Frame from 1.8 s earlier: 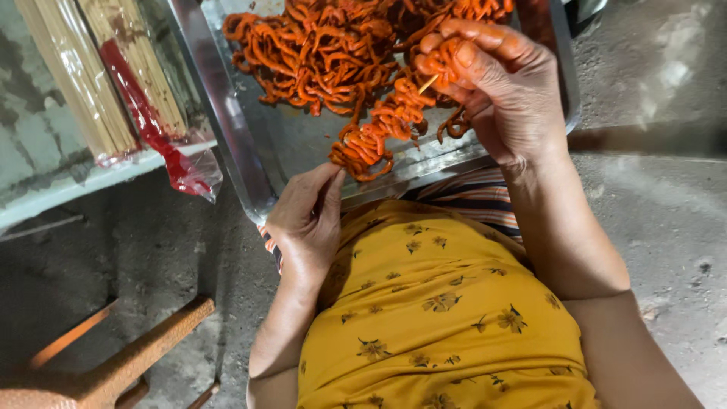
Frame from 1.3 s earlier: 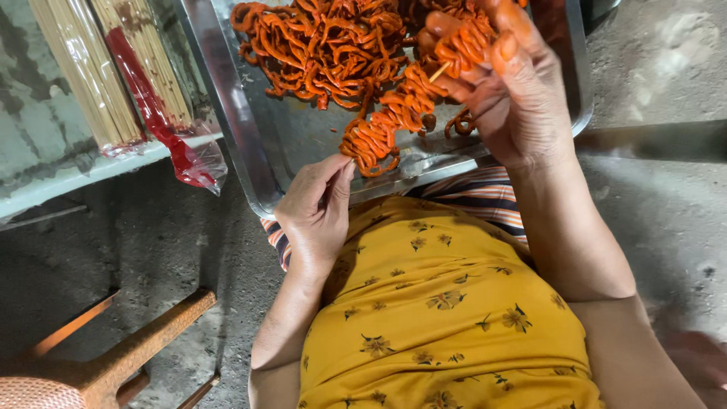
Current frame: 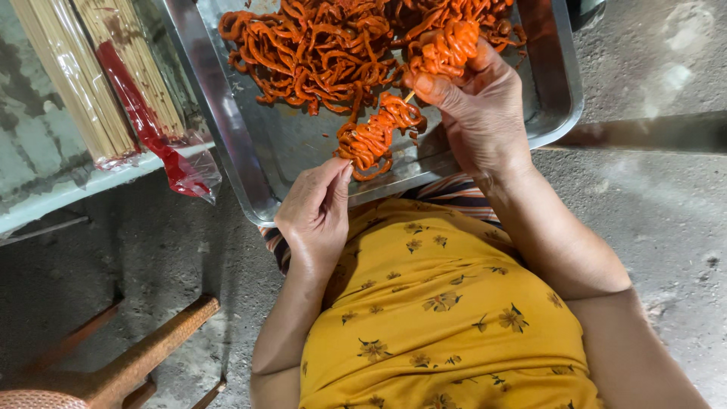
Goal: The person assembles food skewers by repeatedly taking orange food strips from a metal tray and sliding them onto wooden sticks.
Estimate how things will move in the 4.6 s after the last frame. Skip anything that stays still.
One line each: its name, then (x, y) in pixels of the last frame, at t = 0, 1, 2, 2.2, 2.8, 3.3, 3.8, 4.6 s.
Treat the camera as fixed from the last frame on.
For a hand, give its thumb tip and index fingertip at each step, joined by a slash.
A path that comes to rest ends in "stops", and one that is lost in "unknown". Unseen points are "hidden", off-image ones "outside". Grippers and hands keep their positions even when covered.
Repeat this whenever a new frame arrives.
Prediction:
wooden skewer loaded with orange strips: (409, 97) (414, 90) (416, 89) (416, 87) (419, 85) (419, 81) (425, 77) (420, 87)
left hand: (349, 167)/(342, 159) (354, 161)/(345, 156) (355, 157)/(346, 152) (356, 157)/(347, 152) (355, 156)/(346, 151) (359, 155)/(346, 150) (357, 158)/(344, 153) (354, 164)/(348, 154)
right hand: (421, 85)/(434, 39) (394, 121)/(401, 67) (382, 146)/(379, 71) (382, 131)/(384, 74) (394, 116)/(405, 51) (367, 144)/(357, 86) (385, 129)/(389, 62) (419, 99)/(421, 64)

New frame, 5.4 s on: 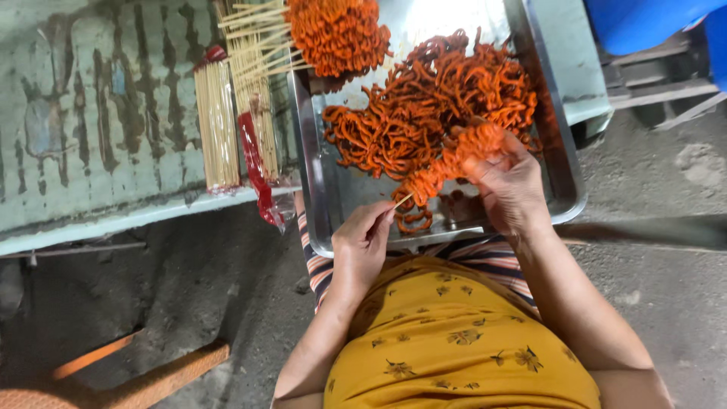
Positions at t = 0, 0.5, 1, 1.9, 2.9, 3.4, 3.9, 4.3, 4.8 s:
wooden skewer loaded with orange strips: (448, 165) (442, 169) (360, 106) hidden hidden hidden hidden hidden hidden
full pack of wooden skewers with red top: (217, 123) (217, 123) (217, 123) (217, 123) (217, 123) (217, 123) (217, 123) (217, 123) (200, 116)
opened skewer pack with trailing red wrapper: (256, 125) (256, 125) (256, 125) (256, 125) (256, 125) (256, 125) (256, 125) (256, 125) (238, 113)
left hand: (391, 212)/(388, 203) (384, 210)/(383, 203) (297, 149)/(302, 138) (254, 156)/(245, 148) (236, 163)/(227, 155) (225, 154)/(223, 148) (223, 148)/(218, 143) (212, 140)/(209, 137) (255, 127)/(222, 117)
right hand: (471, 163)/(477, 130) (474, 160)/(481, 135) (462, 182)/(468, 148) (446, 198)/(454, 178) (444, 194)/(454, 180) (447, 188)/(452, 176) (443, 189)/(449, 176) (445, 182)/(451, 171) (448, 183)/(453, 173)

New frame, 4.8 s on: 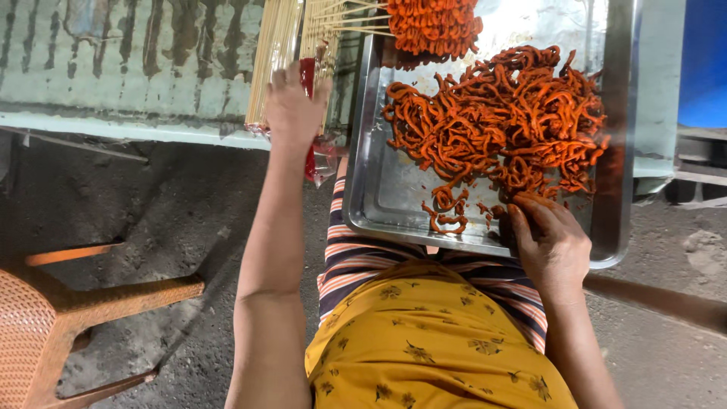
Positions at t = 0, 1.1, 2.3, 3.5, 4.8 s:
full pack of wooden skewers with red top: (276, 55) (221, 42) (225, 13) stops
opened skewer pack with trailing red wrapper: (317, 66) (251, 58) (239, 51) stops
left hand: (326, 85)/(298, 64) (263, 82)/(249, 50) (270, 46)/(274, 42) outside/(287, 0) (286, 122)/(290, 121)
right hand: (514, 206)/(521, 198) (512, 205)/(519, 197) (503, 210)/(515, 199) (514, 212)/(527, 201) (476, 178)/(480, 165)

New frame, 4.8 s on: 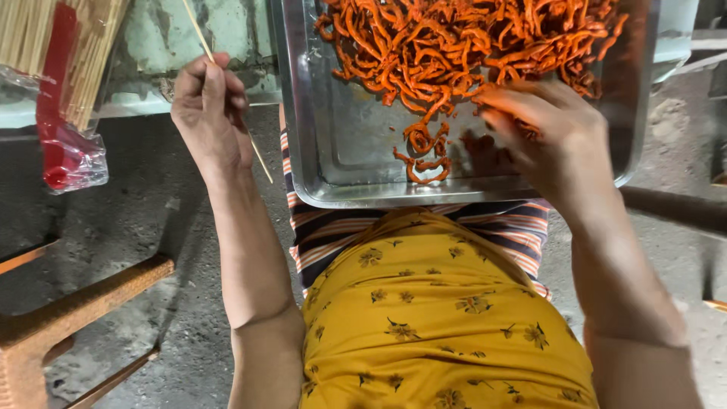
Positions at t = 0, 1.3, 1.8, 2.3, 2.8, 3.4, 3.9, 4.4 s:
clump of orange food strips: (398, 51) (381, 23) outside (480, 44) hidden hidden hidden hidden
left hand: (213, 67)/(219, 64) (404, 190)/(407, 172) (403, 184)/(408, 167) (403, 185)/(409, 166) (404, 187)/(411, 167) (403, 187)/(409, 167) (402, 188)/(410, 168) (405, 192)/(414, 172)
right hand: (483, 116)/(489, 96) (377, 30)/(377, 3) outside (556, 24)/(540, 34) (507, 96)/(493, 73) (555, 82)/(552, 54) (545, 63)/(545, 18) (536, 70)/(539, 25)

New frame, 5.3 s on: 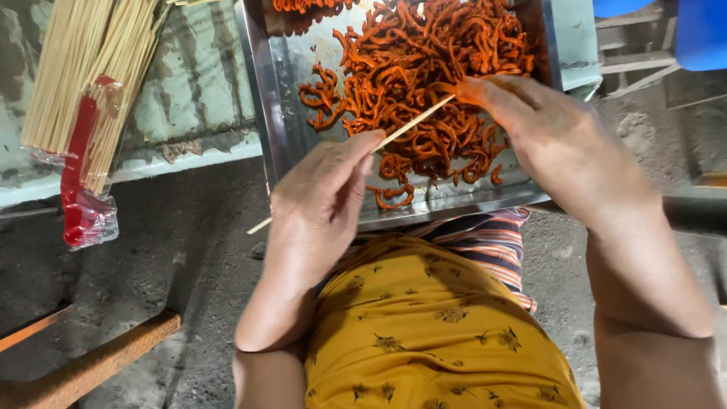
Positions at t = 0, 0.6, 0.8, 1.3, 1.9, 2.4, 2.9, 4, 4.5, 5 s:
thin wooden skewer: (363, 155) (376, 171) (375, 174) (370, 178) (363, 190) (367, 189) (366, 169) (372, 186) stops
single orange food strip: (463, 93) (456, 132) (453, 143) (449, 146) (446, 149) (445, 160) (448, 137) (448, 143) (448, 141) (446, 149)
left hand: (372, 165)/(379, 142) (383, 173)/(384, 156) (385, 172)/(384, 158) (386, 173)/(385, 163) (380, 187)/(386, 166) (387, 185)/(393, 165) (375, 168)/(371, 158) (392, 182)/(391, 165) (388, 179)/(388, 161) (387, 186)/(392, 165)
right hand: (505, 120)/(477, 87) (464, 124)/(460, 97) (462, 128)/(457, 111) (463, 124)/(442, 127) (460, 133)/(446, 131) (451, 144)/(437, 140) (470, 157)/(481, 143) (466, 140)/(473, 127) (473, 128)/(469, 118) (467, 143)/(472, 132)

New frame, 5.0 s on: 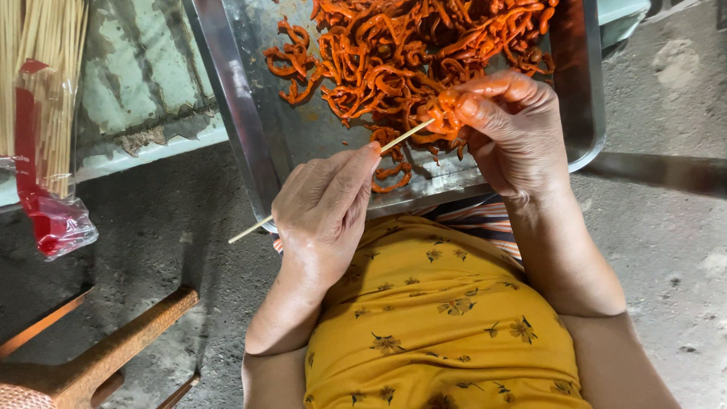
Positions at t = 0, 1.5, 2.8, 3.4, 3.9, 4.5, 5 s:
thin wooden skewer: (346, 173) (354, 165) (352, 166) (354, 171) (365, 170) (365, 154) (364, 157)
single orange food strip: (445, 114) (434, 110) (434, 105) (437, 113) (429, 124) (414, 109) (424, 108)
left hand: (372, 168)/(373, 145) (373, 158)/(368, 145) (376, 157)/(369, 144) (376, 165)/(374, 146) (382, 165)/(380, 149) (378, 149)/(370, 136) (382, 153)/(376, 139)
right hand: (471, 105)/(476, 89) (478, 88)/(474, 78) (480, 88)/(472, 77) (476, 100)/(465, 87) (453, 119)/(445, 102) (468, 116)/(439, 109) (475, 97)/(462, 77)

